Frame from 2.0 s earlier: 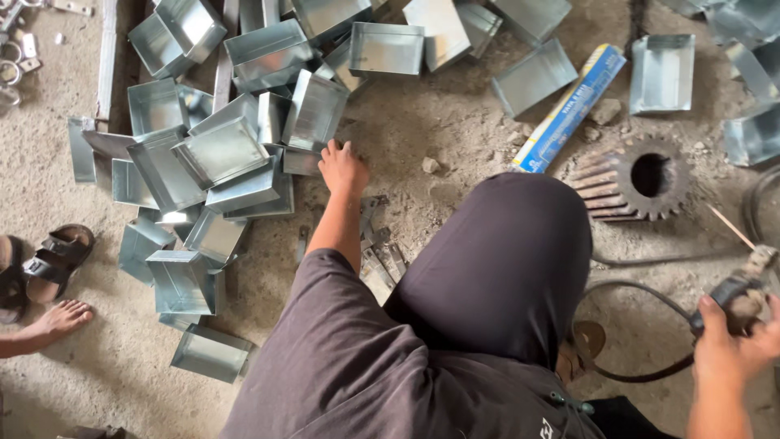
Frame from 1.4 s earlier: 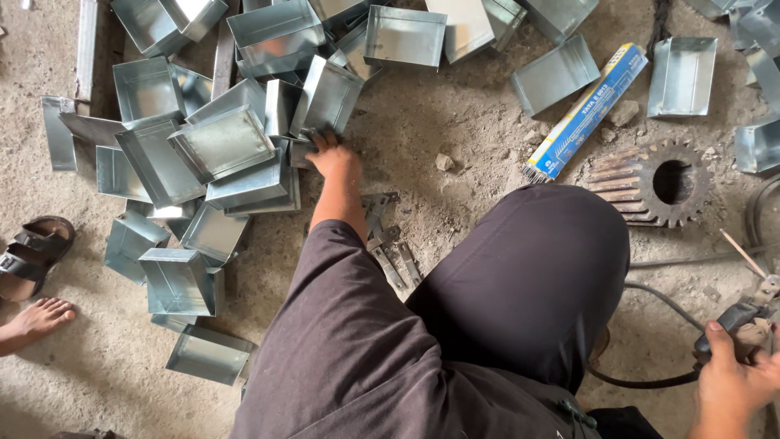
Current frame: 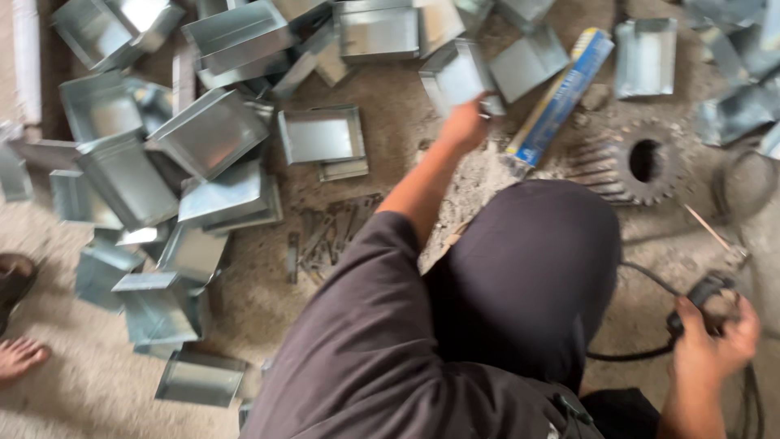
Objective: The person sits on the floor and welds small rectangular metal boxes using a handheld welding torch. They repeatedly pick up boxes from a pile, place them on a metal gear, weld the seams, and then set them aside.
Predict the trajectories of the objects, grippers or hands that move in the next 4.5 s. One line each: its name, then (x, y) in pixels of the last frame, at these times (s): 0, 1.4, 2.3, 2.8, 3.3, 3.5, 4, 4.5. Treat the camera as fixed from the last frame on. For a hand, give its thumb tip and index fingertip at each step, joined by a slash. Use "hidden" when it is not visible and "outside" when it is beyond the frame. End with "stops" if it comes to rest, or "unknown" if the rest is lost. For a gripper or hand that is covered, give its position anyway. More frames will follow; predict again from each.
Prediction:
welding electrode holder: (707, 299) (685, 289) (617, 211) (580, 170) (620, 177) (617, 176) (601, 180) (651, 211)
open galvanized metal box: (459, 76) (454, 148) stops
open galvanized metal box: (321, 134) (439, 115) (397, 176) stops
open galvanized metal box: (210, 134) (210, 134) (171, 144) (149, 163) (203, 142) (223, 129) (402, 122) (401, 114)
metal box with yellowish bottom: (166, 131) (166, 131) (166, 131) (114, 144) (182, 137) (202, 141) (185, 169) (185, 169)
left hand: (492, 121)/(492, 95) (493, 137)/(486, 124) (179, 163)/(148, 159) (151, 177)/(98, 187) (213, 153)/(172, 160) (251, 147)/(193, 137) (402, 117)/(355, 97) (461, 114)/(439, 88)
right hand: (682, 309)/(720, 303) (661, 295)/(698, 291) (601, 214)/(603, 218) (574, 189)/(573, 194) (576, 197)/(620, 168) (566, 203)/(638, 169) (559, 206)/(628, 175) (606, 211)/(643, 192)

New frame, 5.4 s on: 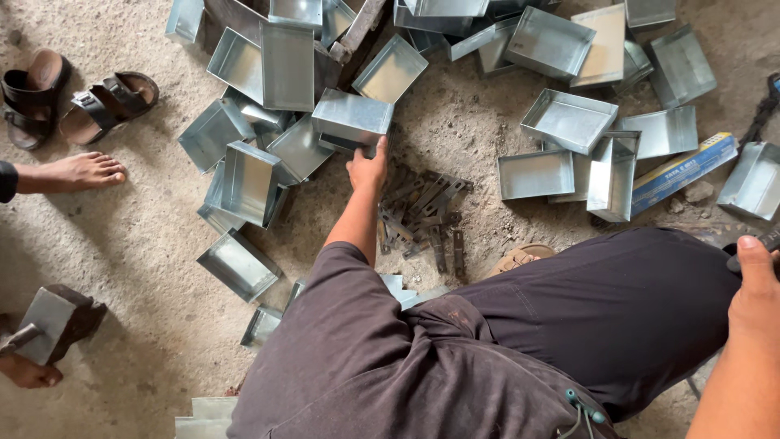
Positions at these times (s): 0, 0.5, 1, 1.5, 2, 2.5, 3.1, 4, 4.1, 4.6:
welding electrode holder: (762, 248) outside outside outside outside (724, 236) (637, 192) (541, 180) (540, 174) (516, 170)
galvanized metal box: (352, 117) (354, 129) (458, 135) (516, 141) (566, 172) (541, 186) (541, 159) stops
galvanized metal box: (345, 143) (341, 153) (431, 147) (493, 149) (541, 172) (519, 188) (518, 167) stops
open galvanized metal box: (300, 148) (300, 148) (300, 148) (300, 148) (300, 148) (300, 148) (300, 148) (300, 148) (314, 100) (311, 136)
left hand: (385, 141)/(363, 149) (382, 137)/(377, 149) (463, 167)/(452, 167) (517, 171)/(481, 160) (562, 201)/(522, 156) (518, 193)/(503, 170) (334, 159)/(321, 128) (337, 165)/(327, 135) (337, 163)/(325, 134) (313, 177)/(314, 177)
right hand: (747, 260)/(742, 269) (752, 270)/outside (739, 261)/outside (737, 264)/outside (757, 263)/(775, 260) (679, 262)/(709, 256) (617, 229)/(653, 183) (539, 218)/(546, 156) (539, 217)/(546, 155) (516, 209)/(519, 144)

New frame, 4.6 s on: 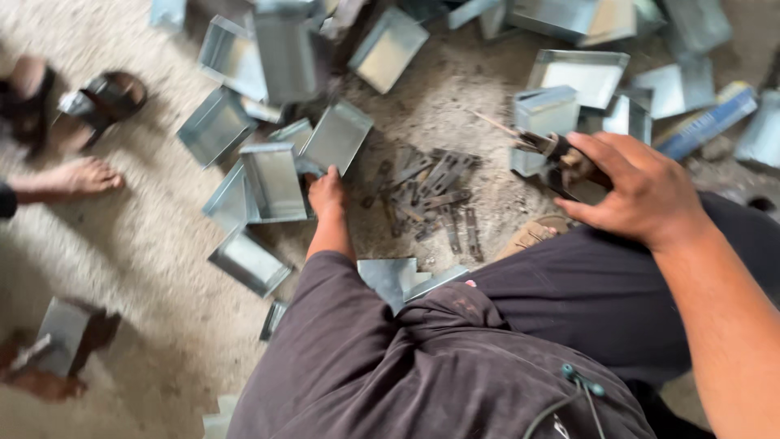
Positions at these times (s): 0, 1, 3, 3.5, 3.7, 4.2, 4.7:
welding electrode holder: (567, 162) outside hidden hidden hidden outside outside
open galvanized metal box: (336, 137) outside hidden hidden hidden hidden hidden
open galvanized metal box: (250, 261) (250, 261) (250, 261) (257, 190) (290, 182) (287, 256) (634, 167)
open galvanized metal box: (228, 199) (228, 199) (228, 199) (256, 118) (285, 120) (292, 233) (586, 175)
left hand: (334, 176)/(335, 176) (609, 72)/(627, 55) (397, 151)/(387, 130) (339, 138)/(307, 131) (343, 130)/(333, 129) (323, 176)/(318, 177) (485, 83)/(475, 81)
right hand: (565, 203)/(572, 135) outside unknown

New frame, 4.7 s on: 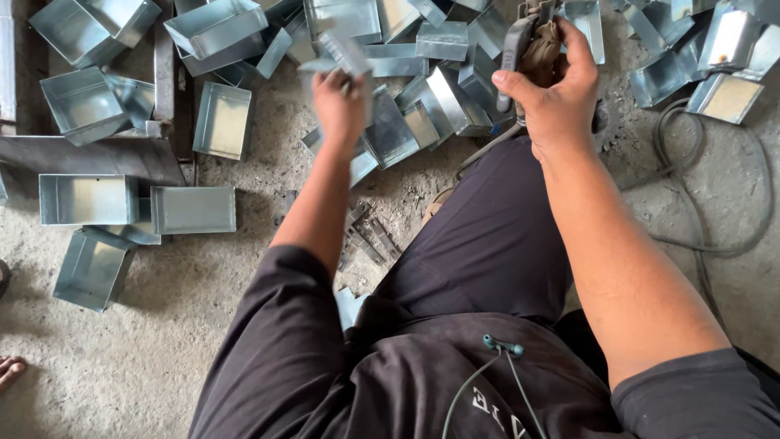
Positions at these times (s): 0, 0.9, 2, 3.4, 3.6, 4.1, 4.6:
welding electrode holder: (530, 49) (595, 97) (545, 131) (607, 191) hidden hidden hidden
large galvanized metal box: (194, 210) (194, 210) (327, 164) (433, 135) stops
open galvanized metal box: (88, 200) (88, 200) (88, 200) (88, 200) (88, 200) (88, 200) (68, 227)
open galvanized metal box: (91, 268) (91, 268) (91, 268) (91, 268) (91, 268) (91, 268) (40, 295)
left hand: (357, 81)/(350, 82) (282, 199)/(249, 185) (319, 196)/(317, 200) (246, 135)/(220, 117) (189, 142)/(162, 109) (155, 174)/(149, 135) (152, 261)/(152, 256)
right hand: (499, 74)/(541, 17) (587, 83)/(592, 76) (520, 153)/(554, 109) (606, 168)/(595, 165) (600, 179)/(595, 174) unknown

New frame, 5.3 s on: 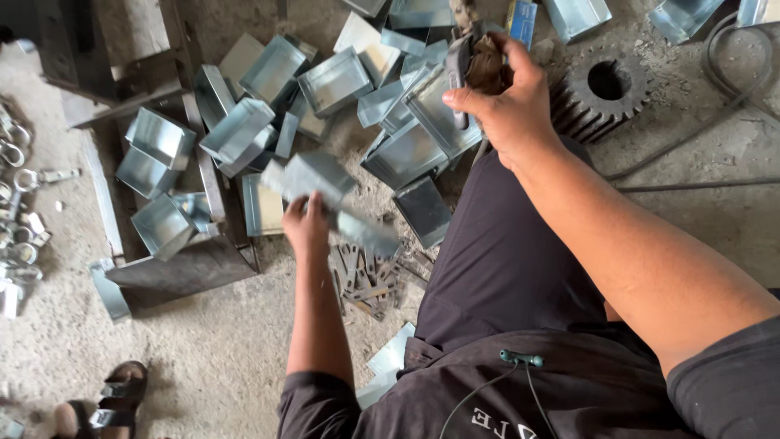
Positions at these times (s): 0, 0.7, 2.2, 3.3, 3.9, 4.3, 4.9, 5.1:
welding electrode holder: (470, 61) outside outside outside outside outside outside outside
open galvanized metal box: (310, 179) outside hidden hidden hidden hidden hidden hidden
galvanized metal box: hidden hidden (753, 52) outside (772, 72) (779, 62) outside outside
left hand: (317, 193)/(318, 198) outside (771, 108)/outside (759, 47)/outside (746, 76)/outside (741, 58)/(775, 29) (756, 53)/outside (755, 52)/outside
right hand: (448, 94)/(473, 38) outside outside outside outside outside outside outside

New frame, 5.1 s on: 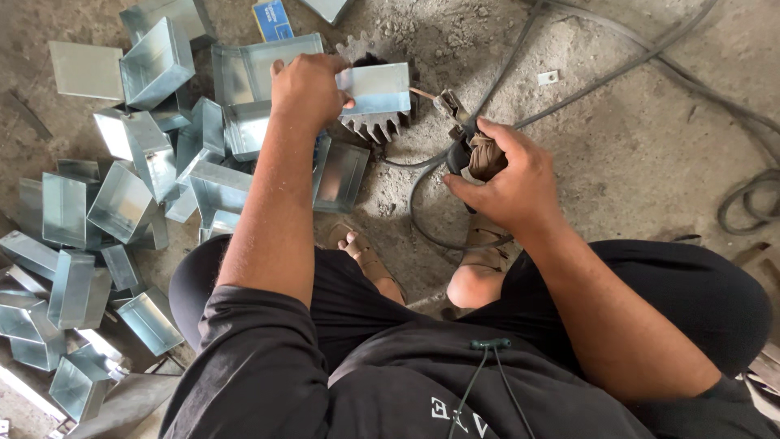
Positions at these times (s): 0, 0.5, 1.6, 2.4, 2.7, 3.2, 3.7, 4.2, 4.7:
welding electrode holder: (473, 146) (474, 144) (472, 139) (477, 127) (486, 129) (473, 128) (472, 130) (474, 127) (483, 120)
galvanized metal box: (373, 89) (375, 87) (376, 83) (370, 82) (351, 59) (376, 85) (379, 88) (382, 79) (382, 77)
left hand: (349, 103)/(349, 69) (350, 102)/(347, 65) (352, 97)/(348, 58) (347, 92)/(341, 59) (365, 104)/(350, 40) (357, 92)/(355, 59) (353, 101)/(358, 66) (338, 92)/(340, 89) (349, 80)/(348, 60)
right hand: (449, 176)/(480, 119) (451, 172)/(479, 117) (451, 169)/(480, 113) (456, 164)/(483, 114) (459, 157)/(494, 105) (451, 158)/(483, 107) (450, 158)/(480, 105) (451, 158)/(483, 103) (462, 150)/(492, 98)

